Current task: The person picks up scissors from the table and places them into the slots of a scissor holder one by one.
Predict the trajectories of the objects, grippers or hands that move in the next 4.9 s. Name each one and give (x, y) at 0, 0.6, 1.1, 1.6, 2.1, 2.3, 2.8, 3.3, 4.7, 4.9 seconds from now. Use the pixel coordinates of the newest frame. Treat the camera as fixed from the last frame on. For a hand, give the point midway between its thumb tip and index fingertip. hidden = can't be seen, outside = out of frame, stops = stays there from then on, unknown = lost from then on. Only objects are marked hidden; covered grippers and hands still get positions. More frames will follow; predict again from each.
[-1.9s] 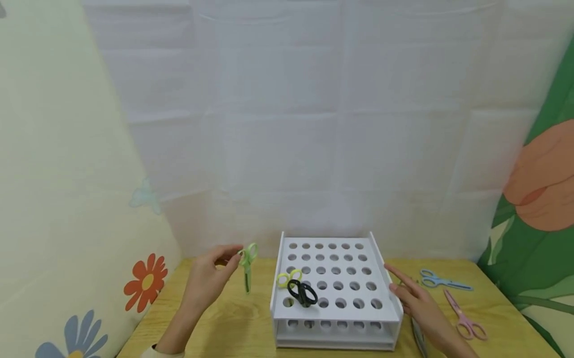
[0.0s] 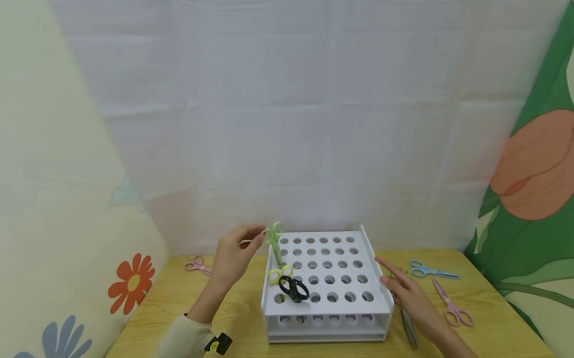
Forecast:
small light green scissors: (275, 243) (279, 259) stops
left hand: (254, 232) (257, 251) (262, 256) (264, 257) (258, 255) (249, 250) (230, 246) (210, 241) (186, 256) (186, 259)

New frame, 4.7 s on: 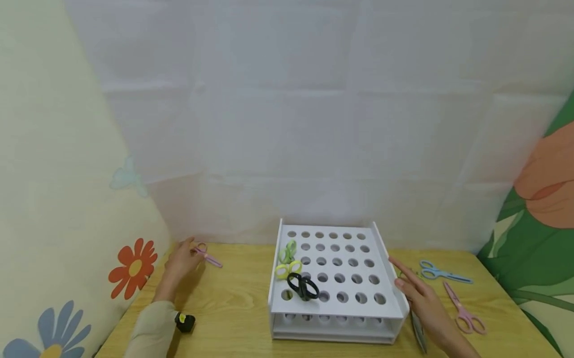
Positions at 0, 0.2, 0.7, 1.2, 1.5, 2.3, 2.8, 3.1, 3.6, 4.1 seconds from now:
left hand: (189, 245) (189, 248) (187, 253) (189, 255) (190, 256) (185, 259) (181, 257) (180, 253) (186, 244) (190, 238)

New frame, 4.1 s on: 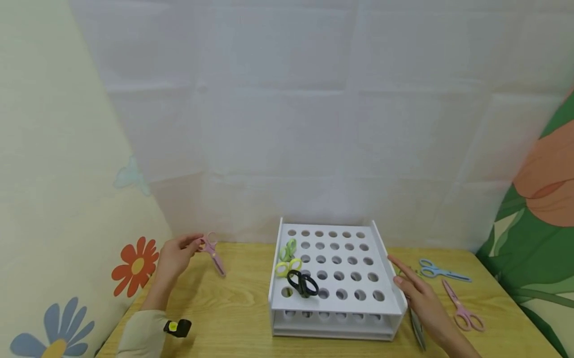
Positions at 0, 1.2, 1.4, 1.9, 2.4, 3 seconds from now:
small pink scissors: (213, 252) (236, 245) (241, 239) (263, 234) (289, 233) (310, 245)
left hand: (191, 236) (216, 225) (215, 224) (235, 224) (262, 221) (287, 232)

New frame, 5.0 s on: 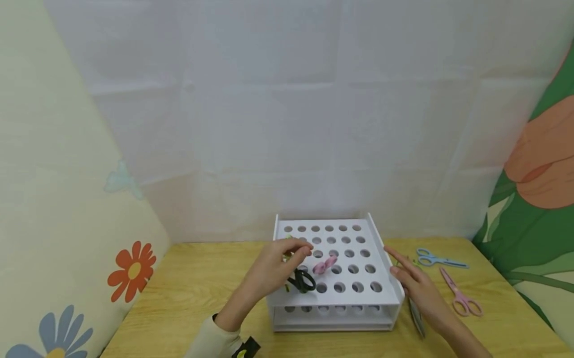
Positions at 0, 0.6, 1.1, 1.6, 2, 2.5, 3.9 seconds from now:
large green and gray scissors: (413, 309) (413, 309) (413, 309) (413, 309) (413, 309) (413, 309) (413, 296)
left hand: (301, 250) (258, 226) (262, 237) (265, 240) stops
right hand: (379, 255) (380, 256) (381, 256) (381, 256) (381, 256) (387, 258) (399, 267)

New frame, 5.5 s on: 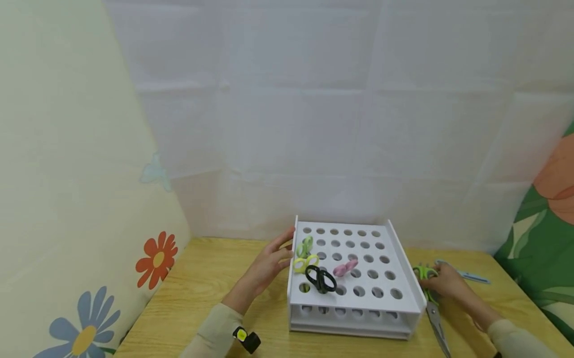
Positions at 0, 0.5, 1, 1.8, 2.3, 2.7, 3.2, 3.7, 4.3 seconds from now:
large green and gray scissors: (431, 303) (432, 304) (445, 291) (450, 250) (423, 228) (410, 235) (401, 247) (396, 258) (393, 263)
right hand: (415, 281) (416, 273) (427, 258) (445, 218) (427, 210) (411, 216) (397, 235) (387, 247) (384, 252)

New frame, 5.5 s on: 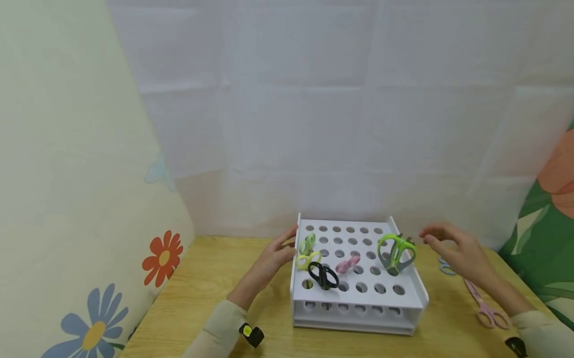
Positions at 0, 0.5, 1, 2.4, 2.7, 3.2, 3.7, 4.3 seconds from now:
right hand: (416, 234) (427, 243) (428, 256) (428, 263) (429, 267) (431, 271) (428, 269) (423, 259)

